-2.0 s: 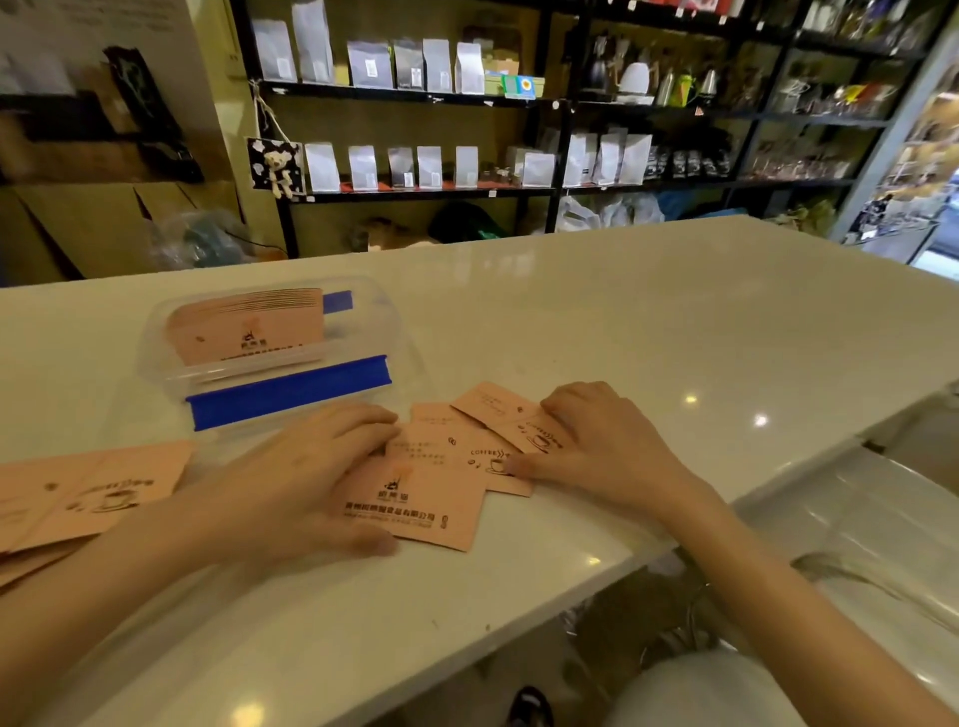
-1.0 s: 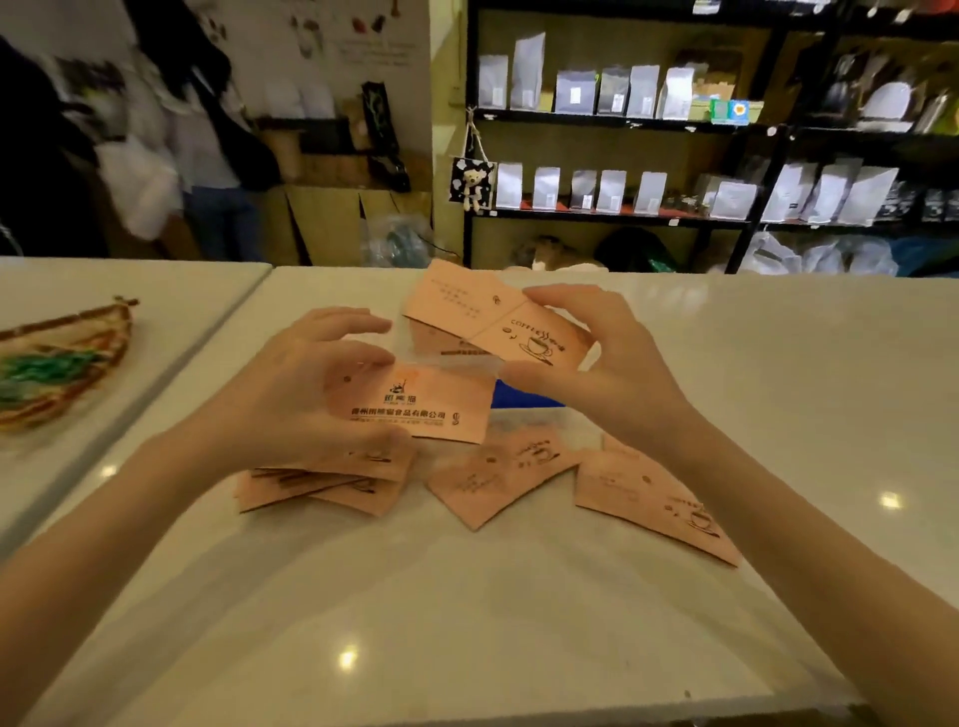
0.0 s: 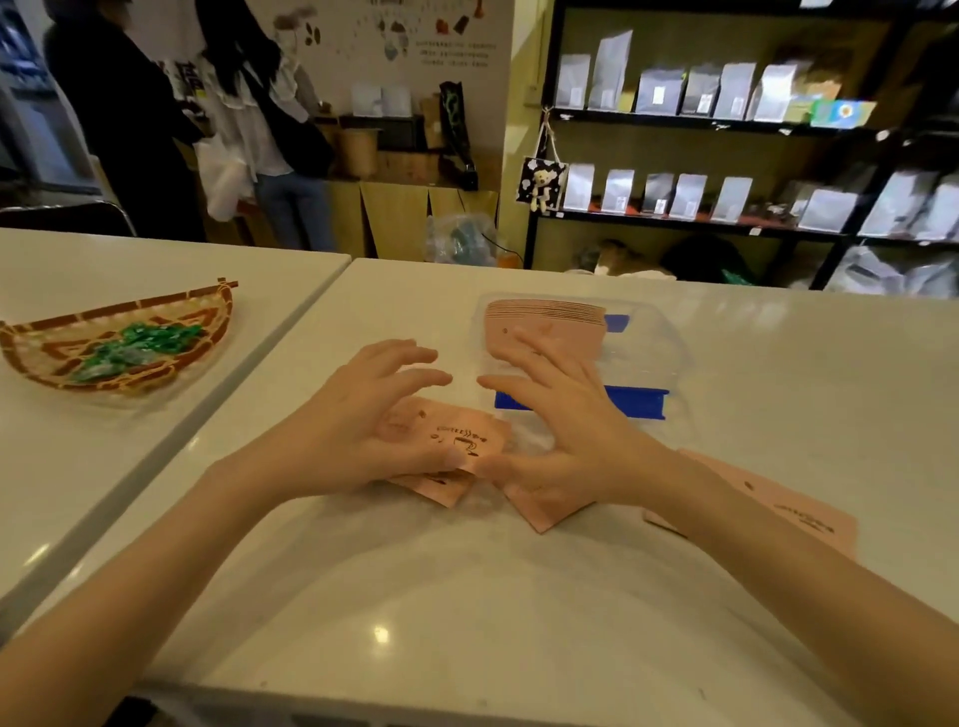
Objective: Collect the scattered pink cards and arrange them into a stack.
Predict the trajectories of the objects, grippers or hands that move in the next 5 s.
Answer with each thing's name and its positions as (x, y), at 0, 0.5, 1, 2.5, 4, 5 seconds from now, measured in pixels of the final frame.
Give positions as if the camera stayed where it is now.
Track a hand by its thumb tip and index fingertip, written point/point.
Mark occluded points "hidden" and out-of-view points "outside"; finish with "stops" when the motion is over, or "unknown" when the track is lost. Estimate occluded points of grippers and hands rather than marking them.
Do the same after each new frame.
pink card with coffee cup print: (757, 513) (757, 513) (733, 523) (435, 384) (417, 423) (417, 423)
pink card with coffee cup print: (547, 499) (547, 499) (611, 472) (402, 421) hidden hidden
pink card with coffee cup print: hidden (764, 491) (764, 491) (764, 491) (779, 509) (468, 367)
left hand: (472, 463)/(473, 374) (696, 523)/(668, 398) (643, 504)/(611, 433) (416, 452)/(392, 311) (758, 524)/(760, 427) (456, 389)/(459, 312)
right hand: (469, 459)/(467, 365) (713, 522)/(703, 425) (736, 566)/(729, 468) (438, 414)/(438, 348) (802, 548)/(787, 476) (492, 399)/(489, 327)

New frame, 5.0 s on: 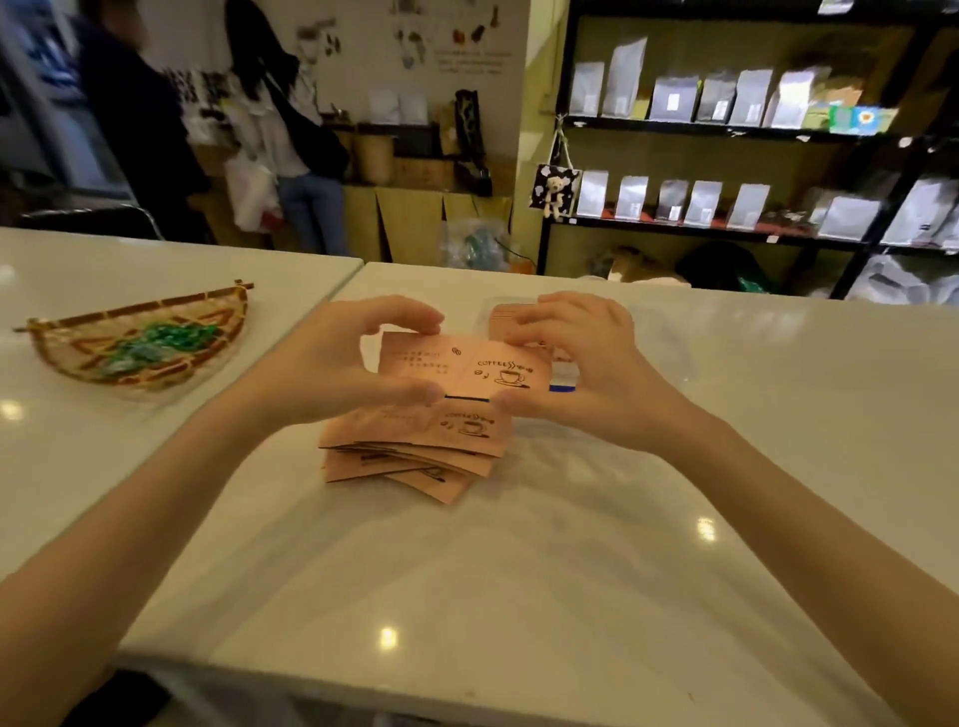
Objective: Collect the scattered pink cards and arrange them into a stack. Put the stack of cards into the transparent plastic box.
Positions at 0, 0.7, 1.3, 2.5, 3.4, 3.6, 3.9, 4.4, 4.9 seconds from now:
stack of pink cards: (415, 450) (415, 450) (415, 442) (463, 465) (461, 466) (490, 425) (558, 298) (556, 330) (550, 338)
pink card with coffee cup print: (465, 367) (404, 419) (404, 432) hidden hidden hidden hidden hidden hidden
left hand: (454, 389)/(459, 314) (395, 398)/(403, 373) (371, 452)/(396, 422) (427, 498)/(445, 398) (435, 505)/(437, 431) (463, 459)/(475, 395) (521, 324)/(534, 266) (526, 353)/(524, 310) (524, 347)/(534, 308)
right hand: (489, 399)/(489, 330) (428, 397)/(425, 370) (415, 442)/(427, 420) (494, 491)/(490, 407) (500, 493)/(507, 429) (531, 452)/(527, 387) (590, 314)/(595, 264) (577, 348)/(581, 314) (572, 352)/(569, 319)

